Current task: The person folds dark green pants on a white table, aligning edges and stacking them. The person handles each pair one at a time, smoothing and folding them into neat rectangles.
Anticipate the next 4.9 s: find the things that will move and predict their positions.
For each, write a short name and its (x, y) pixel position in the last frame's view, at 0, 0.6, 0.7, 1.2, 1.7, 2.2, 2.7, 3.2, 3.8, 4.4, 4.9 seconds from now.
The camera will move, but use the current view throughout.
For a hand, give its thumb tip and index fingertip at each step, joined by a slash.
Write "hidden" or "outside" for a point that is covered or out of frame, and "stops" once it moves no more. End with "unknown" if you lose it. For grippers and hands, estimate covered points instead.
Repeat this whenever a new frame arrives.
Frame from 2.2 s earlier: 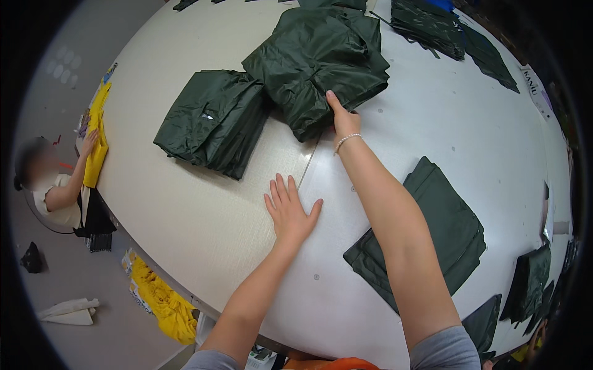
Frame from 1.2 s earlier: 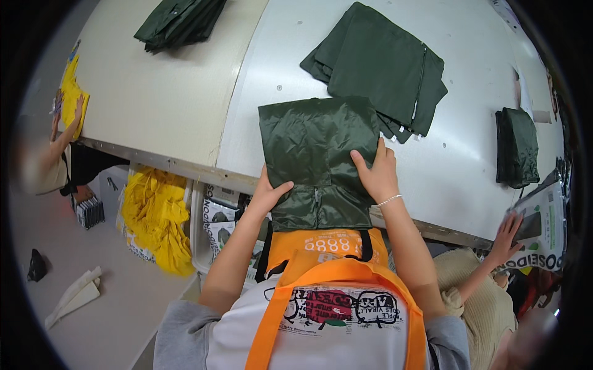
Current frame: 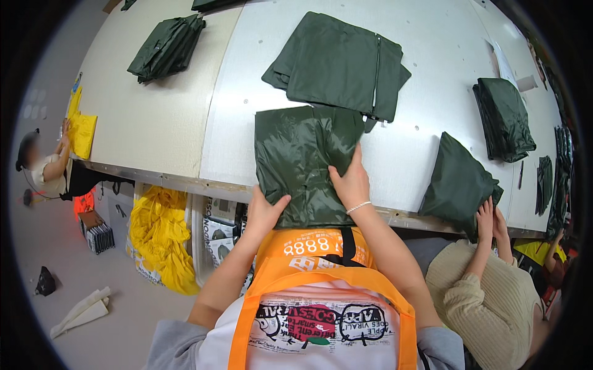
folded dark green garment: (309, 166) (372, 145) (376, 147) (358, 157) (365, 156) (411, 202) (363, 182) (295, 181) (340, 198) (322, 198) (297, 165)
dark green zippered pouch: (343, 67) (343, 67) (343, 67) (343, 67) (343, 67) (341, 92) (285, 133) (289, 121) (290, 142) (310, 116) (287, 98)
left hand: (288, 195)/(269, 185) (384, 203)/(374, 183) (396, 190)/(378, 187) (329, 186)/(326, 175) (344, 209)/(348, 205) (368, 140)/(367, 111) (297, 162)/(294, 156) (249, 167)/(244, 153) (313, 227)/(302, 227) (305, 189)/(307, 165) (288, 177)/(286, 162)
right hand: (331, 169)/(359, 142) (373, 161)/(386, 139) (376, 177)/(391, 151) (363, 176)/(379, 151) (363, 191)/(377, 153) (399, 218)/(423, 199) (365, 219)/(376, 175) (312, 201)/(304, 163) (311, 170)/(315, 159) (314, 149)/(313, 134) (285, 119)/(299, 111)

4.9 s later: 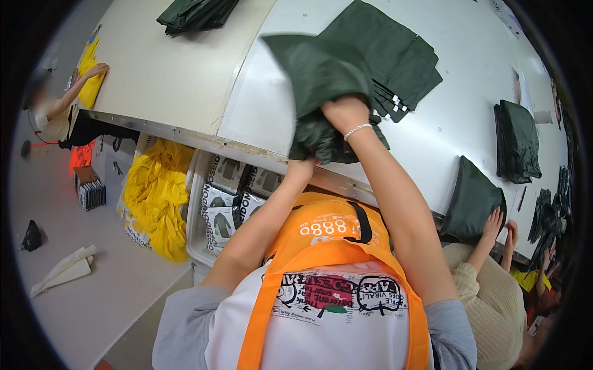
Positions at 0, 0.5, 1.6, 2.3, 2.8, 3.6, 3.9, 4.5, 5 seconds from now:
folded dark green garment: (326, 139) (304, 146) (298, 142) (350, 121) (356, 120) (372, 105) (377, 117) (375, 125) (384, 123)
dark green zippered pouch: (324, 74) (297, 85) (309, 86) (321, 82) (324, 86) (329, 80) (330, 92) (334, 99) (350, 96)
left hand: (312, 151)/(313, 135) (300, 146)/(301, 136) (308, 151)/(310, 143) (325, 152)/(346, 114) (338, 147)/(356, 114) (346, 117)/(374, 96) (340, 126)/(368, 115) (361, 134)/(381, 125) (370, 157)/(383, 127)
right hand: (325, 91)/(338, 88) (309, 110)/(315, 98) (286, 123)/(298, 110) (337, 147)/(330, 139) (338, 152)/(328, 148) (362, 141)/(365, 134) (355, 147)/(355, 149) (352, 176)/(348, 167) (358, 168)/(356, 164)

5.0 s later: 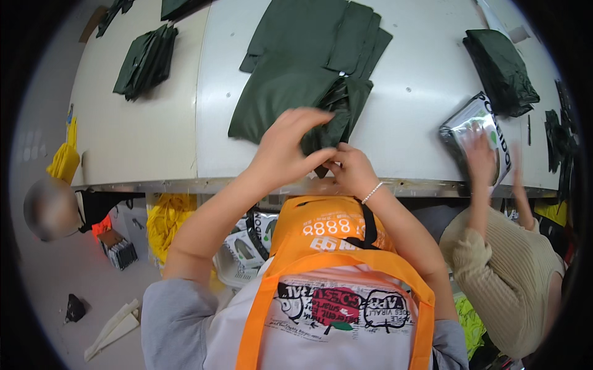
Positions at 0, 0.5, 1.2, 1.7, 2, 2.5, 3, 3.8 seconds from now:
folded dark green garment: (334, 111) (345, 116) hidden hidden hidden hidden hidden hidden
dark green zippered pouch: (289, 100) (305, 104) (277, 134) (273, 131) (277, 137) (282, 140) (286, 142) (293, 151)
left hand: (326, 155)/(328, 119) (327, 164)/(332, 156) (328, 158)/(330, 141) (335, 155)/(322, 116) (335, 152)/(328, 121) (328, 133)/(319, 104) (328, 147)/(325, 118) (311, 108)/(304, 89)
right hand: (328, 165)/(325, 162) (343, 171)/(341, 171) (332, 164)/(338, 161) (346, 155)/(349, 139) (340, 160)/(341, 155) (339, 121)/(338, 99) (324, 126)/(325, 112) (320, 98)/(318, 89)

